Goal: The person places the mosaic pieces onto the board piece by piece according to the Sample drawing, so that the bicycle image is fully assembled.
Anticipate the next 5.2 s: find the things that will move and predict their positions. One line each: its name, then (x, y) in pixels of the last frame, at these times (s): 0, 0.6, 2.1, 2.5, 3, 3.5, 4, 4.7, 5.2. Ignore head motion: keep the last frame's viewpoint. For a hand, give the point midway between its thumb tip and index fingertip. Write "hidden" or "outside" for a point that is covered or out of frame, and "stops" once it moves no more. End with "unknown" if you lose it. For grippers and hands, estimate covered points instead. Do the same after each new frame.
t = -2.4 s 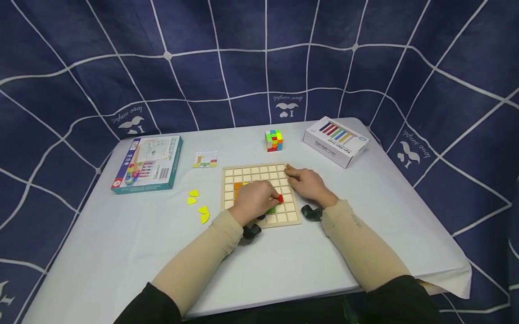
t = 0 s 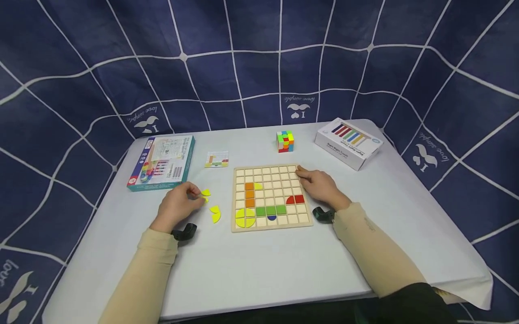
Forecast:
yellow quarter-circle mosaic piece: hidden (203, 200) (278, 210) (292, 208) stops
left hand: (196, 200) (198, 203) (276, 212) (288, 212) (290, 214) (291, 213) (293, 213) (223, 185) (203, 194)

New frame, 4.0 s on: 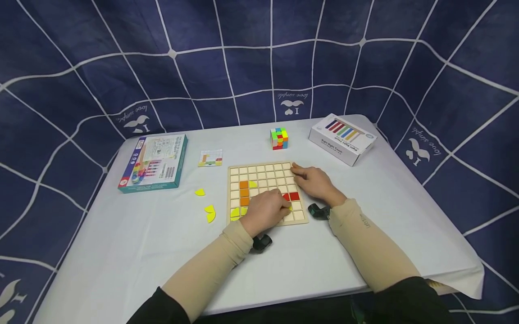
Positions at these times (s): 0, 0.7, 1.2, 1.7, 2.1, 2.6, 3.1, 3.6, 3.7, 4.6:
yellow quarter-circle mosaic piece: (200, 193) (200, 192) (200, 192) (207, 196) (208, 194) (208, 195) (209, 194) (267, 206) (282, 206) (299, 207)
left hand: (288, 211) (217, 185) (197, 194) (203, 200) (203, 195) (205, 197) (204, 196) (263, 210) (278, 211) (295, 213)

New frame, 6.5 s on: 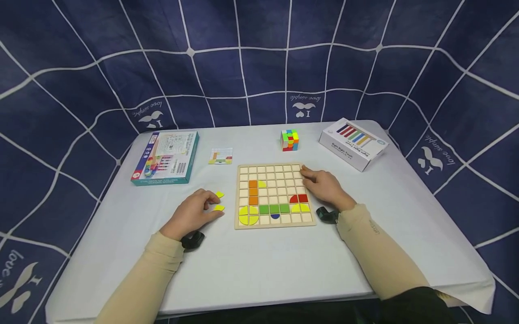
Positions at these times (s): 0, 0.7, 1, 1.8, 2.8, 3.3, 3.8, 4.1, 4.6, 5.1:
yellow quarter-circle mosaic piece: (218, 208) (220, 207) (219, 207) (220, 207) (299, 219) stops
left hand: (216, 211) (216, 210) (217, 209) (219, 211) (298, 225) (295, 222) unknown

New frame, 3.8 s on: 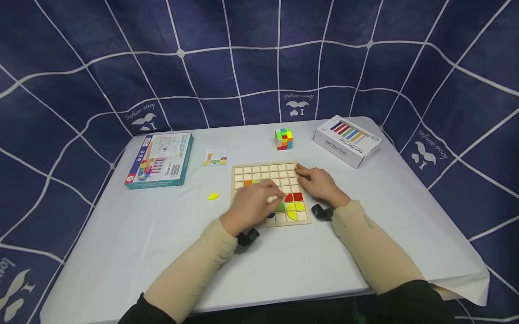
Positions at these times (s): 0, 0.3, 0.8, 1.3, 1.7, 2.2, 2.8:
yellow quarter-circle mosaic piece: (213, 196) (213, 196) (215, 195) (216, 198) (216, 197) (258, 207) (303, 217)

